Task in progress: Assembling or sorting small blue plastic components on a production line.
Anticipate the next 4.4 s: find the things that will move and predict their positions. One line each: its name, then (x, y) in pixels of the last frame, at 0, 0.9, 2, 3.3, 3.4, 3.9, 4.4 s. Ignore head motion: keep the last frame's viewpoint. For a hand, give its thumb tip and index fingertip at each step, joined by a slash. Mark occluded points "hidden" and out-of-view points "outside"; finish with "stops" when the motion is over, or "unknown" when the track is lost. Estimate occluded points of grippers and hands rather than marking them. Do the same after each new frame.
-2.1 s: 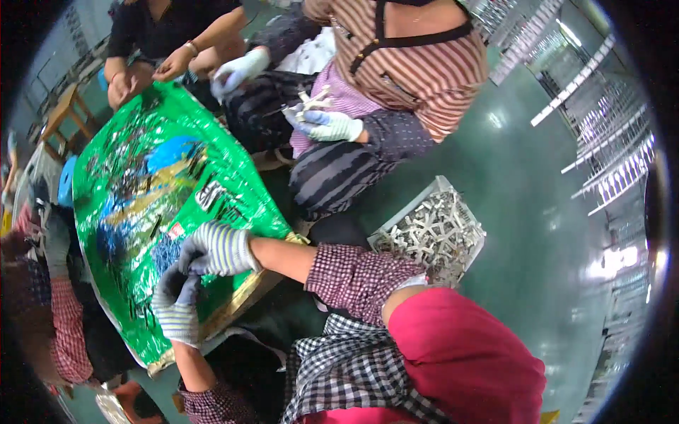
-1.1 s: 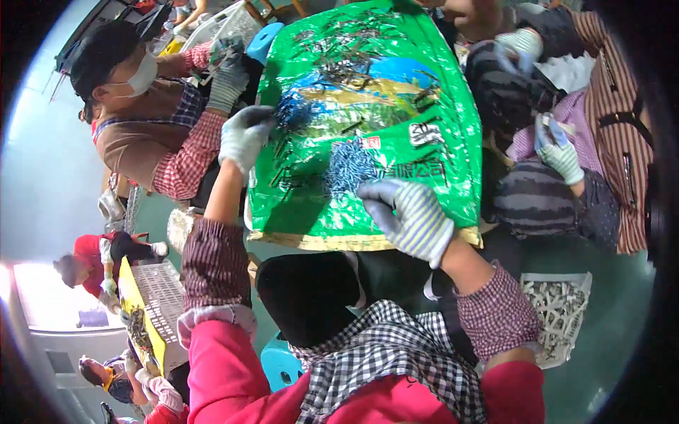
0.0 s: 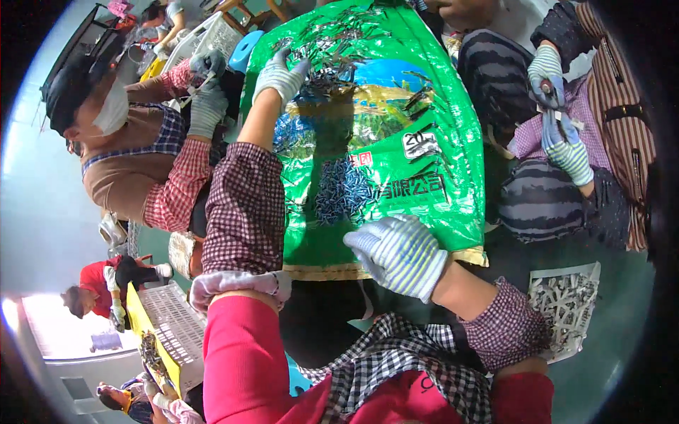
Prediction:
bunch of dark metal strips: (331, 76) (348, 99) (342, 108) stops
bent dark metal strip: hidden hidden hidden (355, 216) (318, 191) (316, 189) hidden
left hand: (309, 64)/(286, 52) (341, 99)/(330, 97) (323, 88)/(317, 82) (360, 222)/(353, 209) (327, 204)/(326, 199) (321, 203)/(324, 195) (319, 206)/(317, 200)
right hand: (362, 254)/(354, 241) (358, 254)/(355, 248) (353, 256)/(350, 252) (361, 206)/(359, 196) (380, 188)/(375, 177) (384, 210)/(382, 198) (381, 209)/(381, 205)

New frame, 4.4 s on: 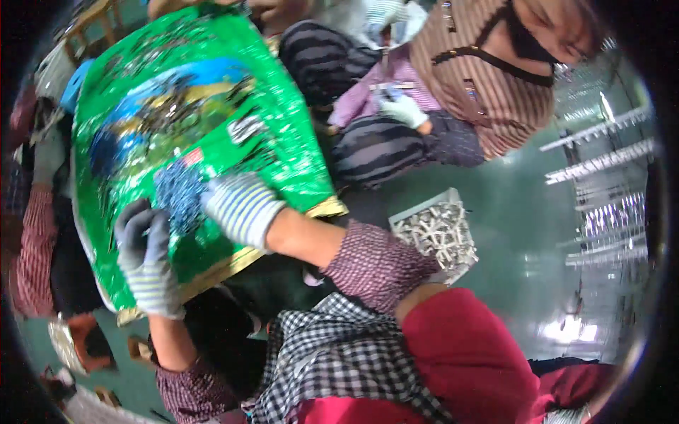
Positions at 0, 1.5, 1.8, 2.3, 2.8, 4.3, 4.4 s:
bent dark metal strip: hidden (189, 218) (195, 217) (195, 218) (198, 200) (247, 68) (247, 70)
left hand: (159, 216)/(155, 212) (177, 215)/(193, 199) (182, 212)/(190, 191) (190, 227)/(189, 196) (195, 222)/(193, 193) (147, 200)/(148, 180) (147, 200)/(147, 180)
right hand: (220, 206)/(219, 203) (196, 217)/(192, 210) (198, 214)/(196, 210) (203, 214)/(198, 206) (203, 203)/(205, 198) (249, 67)/(255, 60) (247, 68)/(253, 61)

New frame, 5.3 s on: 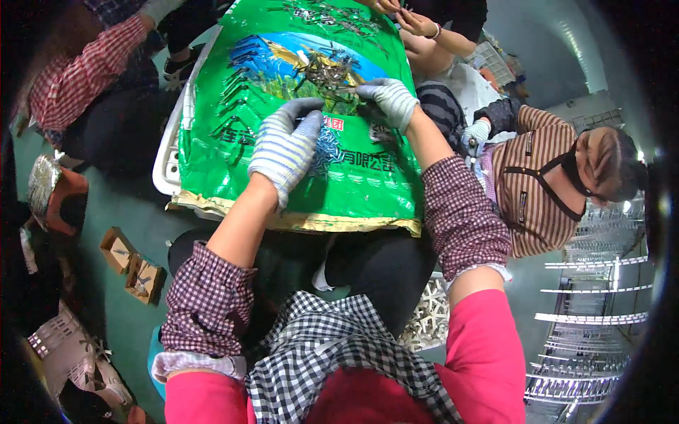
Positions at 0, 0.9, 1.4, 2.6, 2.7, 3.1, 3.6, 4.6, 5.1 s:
bent dark metal strip: (348, 90) (297, 87) (315, 116) (326, 156) (326, 155) (332, 153) (339, 149) (388, 90) hidden
left hand: (319, 115)/(321, 105) (291, 96)/(288, 90) (308, 122)/(312, 118) (319, 154)/(328, 139) (318, 155)/(326, 138) (324, 158)/(331, 140) (336, 153)/(345, 138) (346, 149)/(345, 136) (340, 149)/(339, 138)
right hand: (355, 89)/(355, 88) (359, 139)/(359, 132) (343, 162)/(348, 157) (332, 158)/(338, 150) (330, 158)/(336, 149) (336, 151)/(342, 142) (339, 151)/(340, 139) (392, 86)/(392, 82) (350, 108)/(351, 101)

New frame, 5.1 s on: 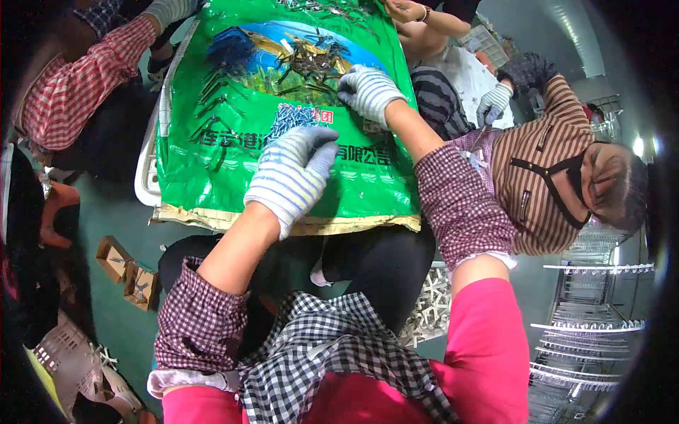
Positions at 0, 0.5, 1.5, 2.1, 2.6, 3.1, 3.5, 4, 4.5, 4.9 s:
bent dark metal strip: (335, 76) (303, 121) (310, 154) (314, 146) (330, 148) (394, 72) hidden hidden hidden hidden
bent dark metal strip: hidden hidden hidden hidden hidden hidden (339, 79) (325, 125) (299, 129) (308, 151)
left hand: (330, 147)/(330, 135) (299, 107)/(298, 111) (303, 134)/(307, 126) (307, 145)/(312, 132) (319, 150)/(329, 135) (338, 155)/(335, 133) (346, 170)/(345, 154) (313, 125)/(302, 110) (295, 120)/(301, 111) (301, 124)/(311, 118)
right hand: (342, 98)/(344, 89) (340, 131)/(340, 115) (319, 151)/(315, 146) (314, 147)/(316, 139) (330, 149)/(322, 137) (395, 64)/(401, 62) (348, 87)/(351, 80) (353, 139)/(348, 129) (337, 158)/(346, 151) (336, 153)/(342, 148)

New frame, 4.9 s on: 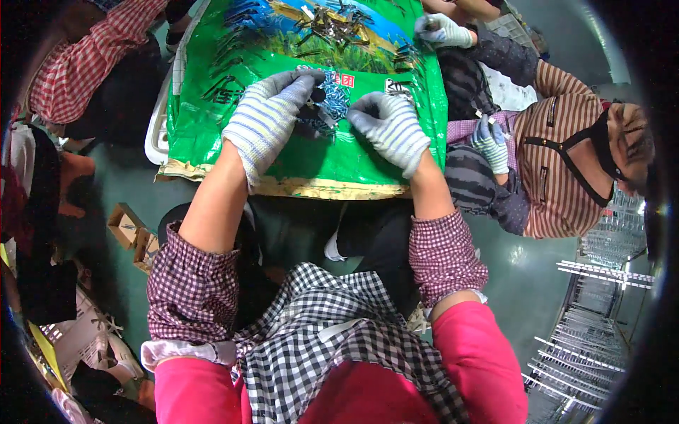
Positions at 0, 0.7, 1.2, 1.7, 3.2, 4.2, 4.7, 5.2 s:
bent dark metal strip: (320, 106) (329, 111) (355, 105) (413, 46) hidden hidden hidden hidden
bent dark metal strip: hidden hidden hidden hidden (332, 111) (315, 131) (307, 134) (294, 144)
left hand: (313, 78)/(323, 77) (328, 98)/(332, 92) (349, 113)/(356, 92) (343, 106)/(342, 88) (318, 88)/(317, 87) (304, 123)/(314, 102) (293, 111)/(295, 95) (284, 123)/(288, 98)
right hand: (349, 115)/(356, 113) (324, 113)/(321, 105) (339, 115)/(331, 96) (412, 41)/(418, 38) (353, 102)/(347, 94) (323, 139)/(323, 144) (332, 134)/(338, 131) (340, 129)/(336, 121)

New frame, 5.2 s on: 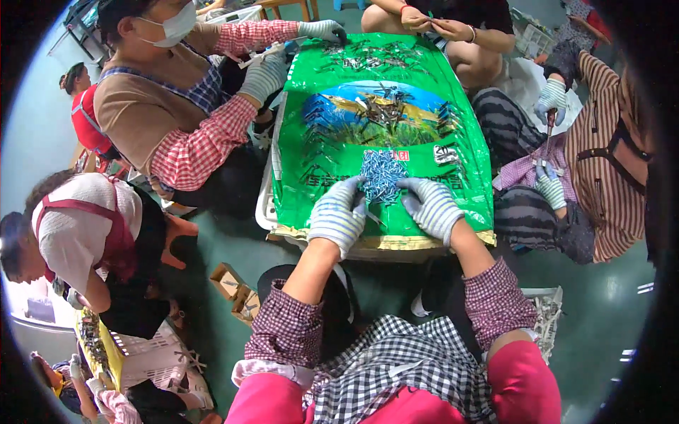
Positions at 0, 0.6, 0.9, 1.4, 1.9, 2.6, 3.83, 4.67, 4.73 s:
bent dark metal strip: (370, 214) (372, 203) (381, 201) (387, 205) (384, 197) hidden (474, 316) hidden hidden
left hand: (361, 198)/(360, 178) (357, 187)/(365, 180) (367, 186)/(374, 180) (375, 190)/(381, 180) (379, 191)/(384, 181) (421, 302)/(427, 284) (464, 326)/(479, 307) (237, 293)/(236, 293) (232, 287)/(231, 288)
right hand: (406, 197)/(403, 191) (400, 192)/(393, 186) (385, 196)/(380, 190) (390, 193)/(388, 187) (392, 197)/(389, 189) (440, 267)/(438, 255) (474, 298)/(469, 284) (470, 80)/(469, 77) (470, 83)/(468, 80)

